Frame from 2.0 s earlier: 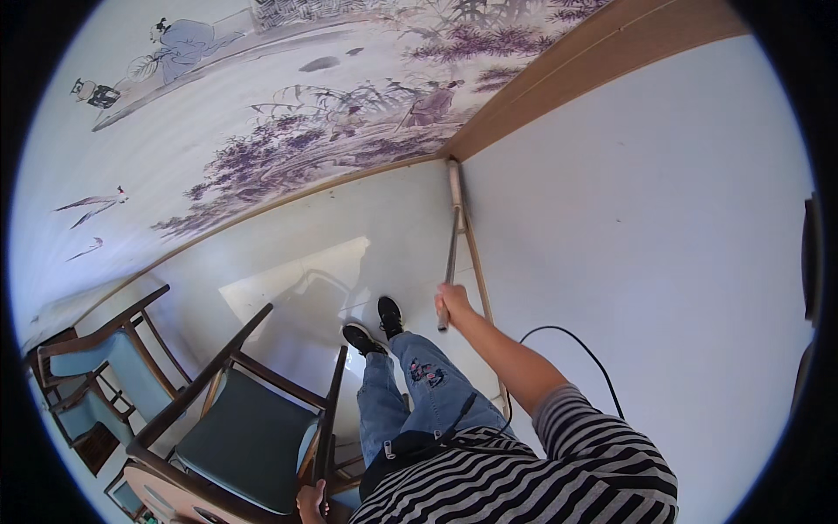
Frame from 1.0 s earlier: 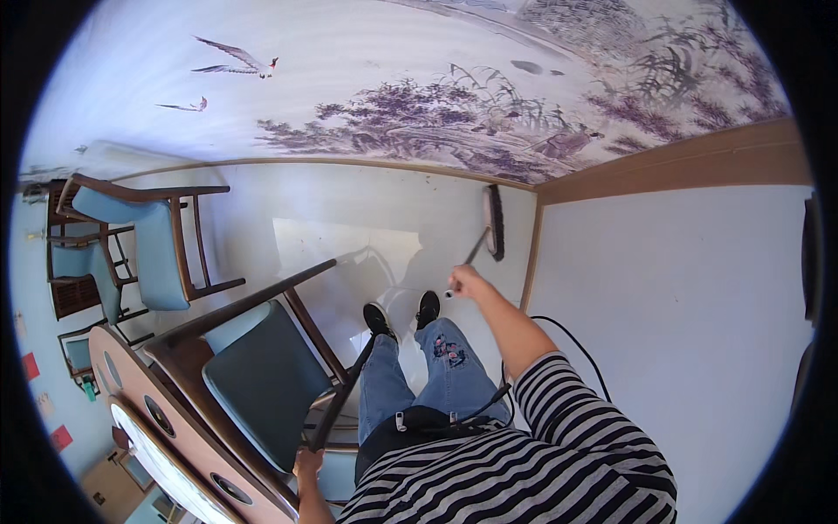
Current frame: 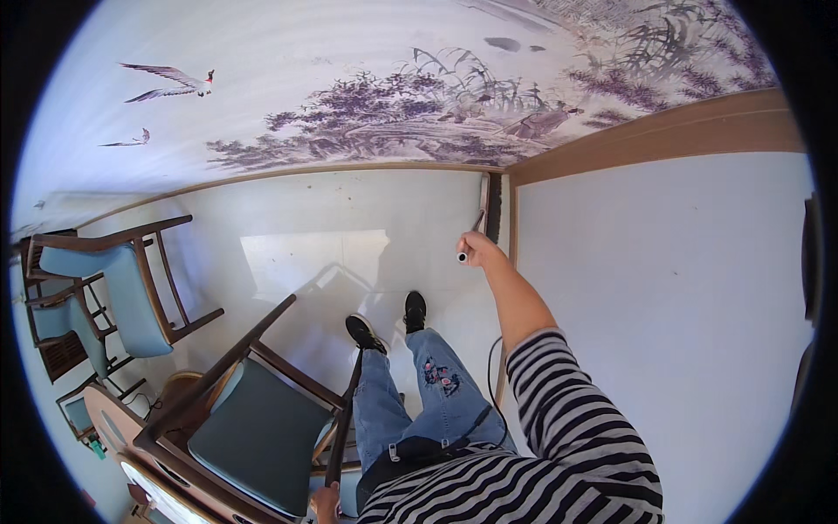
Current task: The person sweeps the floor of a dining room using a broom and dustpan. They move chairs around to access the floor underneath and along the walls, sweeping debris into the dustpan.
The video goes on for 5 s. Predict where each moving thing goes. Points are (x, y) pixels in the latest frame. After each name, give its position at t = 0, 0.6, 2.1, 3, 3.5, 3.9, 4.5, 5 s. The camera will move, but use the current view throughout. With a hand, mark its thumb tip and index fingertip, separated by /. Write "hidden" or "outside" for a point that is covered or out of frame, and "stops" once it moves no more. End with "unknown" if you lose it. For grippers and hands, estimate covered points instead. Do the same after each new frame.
broom with metal handle: (481, 220) (490, 221) (381, 241) (370, 251) (515, 366) (559, 387) (622, 337) (642, 359)
wooden chair with blue cushions: (259, 422) (261, 421) (260, 429) (243, 442) stops
left hand: (336, 484)/(334, 500) (336, 484)/(330, 499) (338, 484)/(335, 499) (292, 457)/(279, 446) (337, 445)/(330, 432) (340, 443)/(334, 432) (325, 430)/(320, 422) (322, 418)/(316, 413)
right hand: (458, 240)/(461, 242) (491, 241)/(498, 248) (393, 295)/(404, 303) (398, 313)/(409, 321) (528, 500)/(528, 498) (522, 474)/(525, 472) (577, 404)/(572, 400) (571, 452)/(567, 445)

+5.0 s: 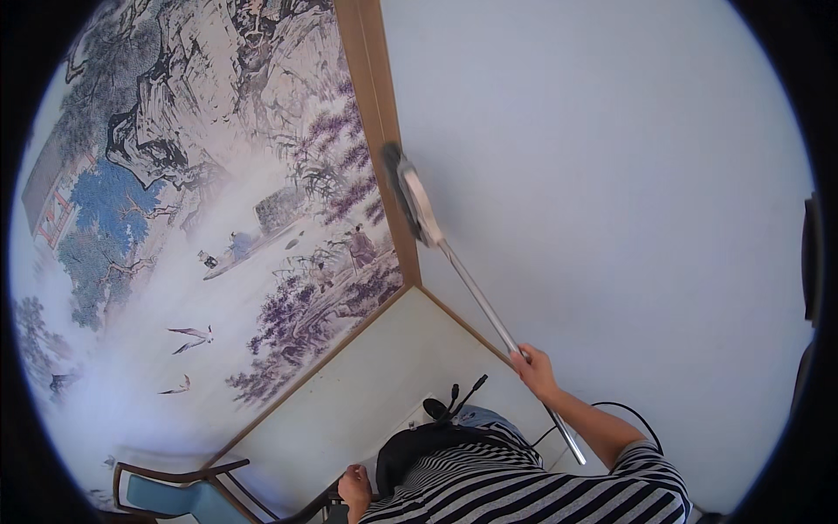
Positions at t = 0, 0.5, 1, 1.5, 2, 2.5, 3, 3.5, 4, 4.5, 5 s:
broom with metal handle: (461, 270) (438, 245) (418, 270) outside (471, 274) (430, 32) (430, 203) (468, 249) (485, 273) (549, 264) (547, 358)
left hand: (360, 467)/(358, 470) (349, 467)/(348, 466) (360, 457)/(359, 456) (349, 458)/(343, 452) (360, 474)/(355, 469) (354, 472)/(349, 469) (356, 479)/(352, 478) (362, 482)/(357, 482) (363, 477)/(361, 478) (372, 474)/(369, 475) (369, 473)/(366, 473)
right hand: (512, 353)/(512, 355) (471, 297)/(473, 303) (519, 380)/(523, 380) (550, 155)/(530, 166) (518, 325)/(516, 333) (477, 138)/(468, 148) (466, 265)/(466, 272) (529, 343)/(522, 349) (518, 324)/(515, 323) (591, 379)/(588, 385) (586, 415)/(587, 424)

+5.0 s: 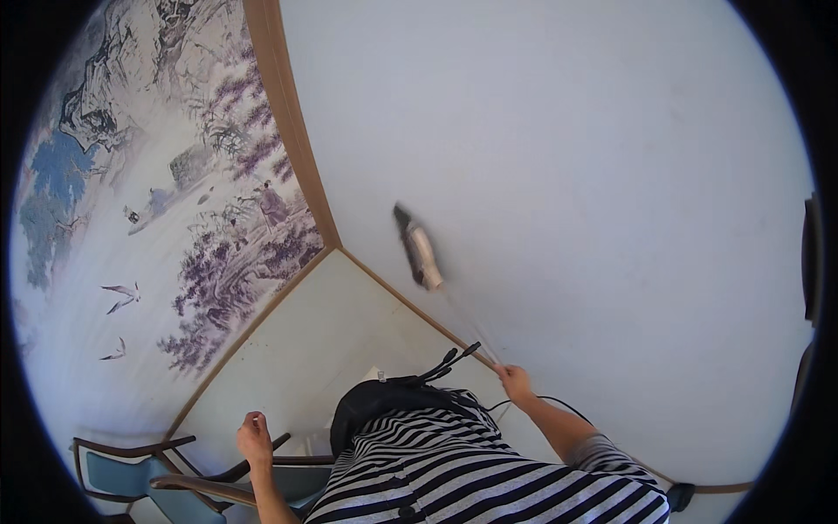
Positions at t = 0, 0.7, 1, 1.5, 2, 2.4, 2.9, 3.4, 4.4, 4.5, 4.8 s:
broom with metal handle: (452, 305) (370, 64) (335, 124) (365, 257) (361, 310) (338, 270) (323, 252) (303, 261) (291, 296) (280, 307) (247, 325)
left hand: (261, 417)/(261, 418) (260, 415)/(258, 416) (263, 421)/(260, 422) (270, 422)/(268, 419) (281, 413)/(283, 416) (308, 444)/(312, 450) (296, 413)/(301, 419) (295, 413)/(300, 418) (302, 407)/(308, 413) stops
right hand: (500, 368)/(505, 379) (421, 191)/(418, 207) (375, 202)/(374, 217) (396, 289)/(403, 298) (378, 330)/(384, 336) (339, 289)/(340, 294) (338, 272)/(341, 280) (324, 273)/(328, 280) (289, 324)/(288, 326) (281, 331)/(281, 334) (268, 329)/(274, 334)

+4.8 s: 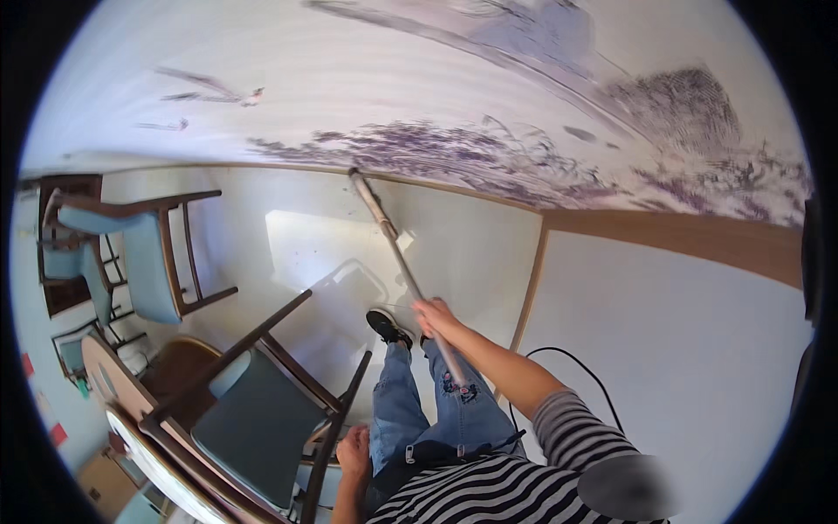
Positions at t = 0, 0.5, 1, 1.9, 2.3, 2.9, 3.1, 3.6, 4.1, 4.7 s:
broom with metal handle: (397, 255) (495, 302) (306, 244) (300, 290) (243, 258) (257, 277) (235, 220) (186, 273) (185, 222) (228, 278)
wooden chair with blue cushions: (259, 417) (259, 417) (259, 417) (259, 417) (235, 404) (224, 391) (228, 388) (210, 379) (200, 378) (203, 380)
left hand: (366, 431)/(364, 429) (349, 414)/(350, 411) (332, 423)/(335, 420) (159, 452)/(141, 448) (155, 435)/(145, 432) (158, 425)/(150, 429) (167, 427)/(166, 432) (167, 425)/(163, 434) (167, 427)/(165, 436) (202, 448)/(190, 458)
right hand: (415, 303)/(415, 312) (492, 337)/(491, 345) (291, 276)/(289, 276) (303, 311)/(304, 318) (264, 274)/(265, 284) (278, 265)/(281, 265) (252, 211)/(252, 212) (202, 268)/(204, 266) (202, 220)/(202, 222) (244, 266)/(246, 269)

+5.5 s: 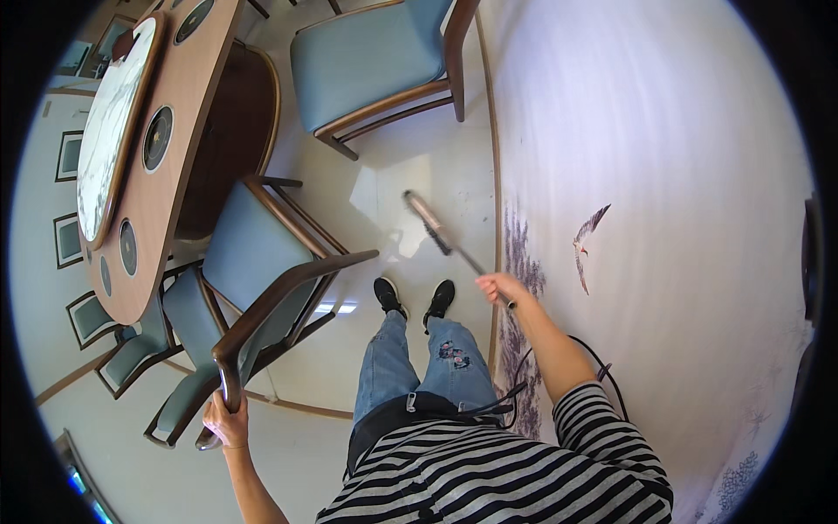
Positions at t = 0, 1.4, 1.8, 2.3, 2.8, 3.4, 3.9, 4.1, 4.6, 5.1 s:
broom with metal handle: (458, 252) (461, 143) (486, 132) (498, 128) (500, 113) (492, 123) (499, 215) (490, 254) (463, 94) (474, 6)
wooden chair with blue cushions: (272, 272) (229, 56) stops
wooden chair with blue cushions: (386, 59) (386, 59) (402, 34) (395, 38) (329, 78) (316, 83) (323, 72) (318, 67) (320, 58) (321, 51)
left hand: (238, 389)/(226, 399) (283, 141)/(279, 129) outside outside (313, 103)/(293, 118) (293, 96)/(279, 111) (325, 28)/(321, 30) (332, 15)/(329, 16) (327, 17)/(323, 17) (325, 19)/(319, 21)
right hand: (479, 276)/(486, 281) (477, 193)/(466, 194) (493, 163)/(487, 165) (508, 174)/(515, 180) (510, 161)/(518, 169) (508, 185)/(516, 194) (506, 280)/(495, 279) (494, 275)/(490, 278) (420, 90)/(425, 89) (460, 38)/(462, 44)

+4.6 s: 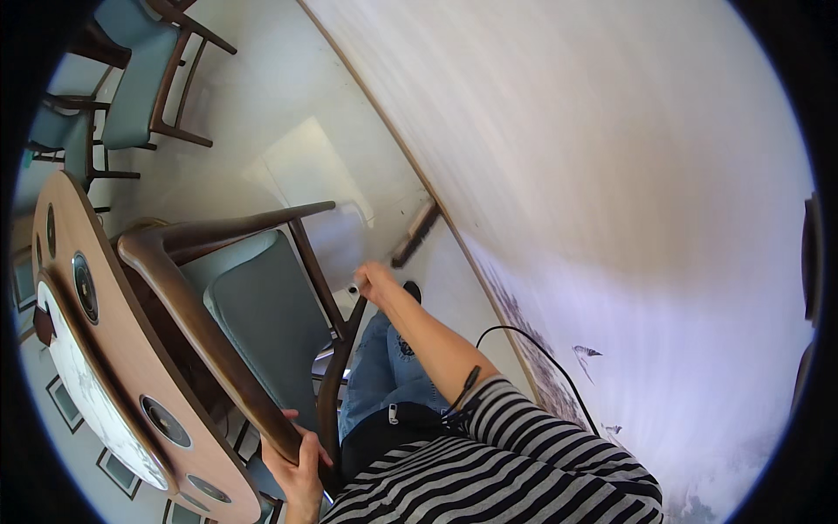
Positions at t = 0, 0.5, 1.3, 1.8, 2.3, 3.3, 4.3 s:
broom with metal handle: (401, 248) (359, 138) (496, 321) (378, 137) (419, 227) (491, 247) (359, 115)
wooden chair with blue cushions: (255, 321) (252, 317) (255, 329) (247, 322) (246, 343) (270, 392) (143, 217)
left hand: (310, 434)/(291, 414) (310, 435)/(290, 417) (310, 422)/(297, 406) (315, 430)/(296, 413) (315, 422)/(296, 403) (304, 403)/(293, 390) (142, 281)/(137, 260)
right hand: (359, 269)/(362, 266) (369, 201)/(377, 210) (492, 368)/(494, 374) (373, 174)/(377, 181) (457, 318)/(464, 328) (543, 404)/(545, 407) (411, 196)/(424, 205)

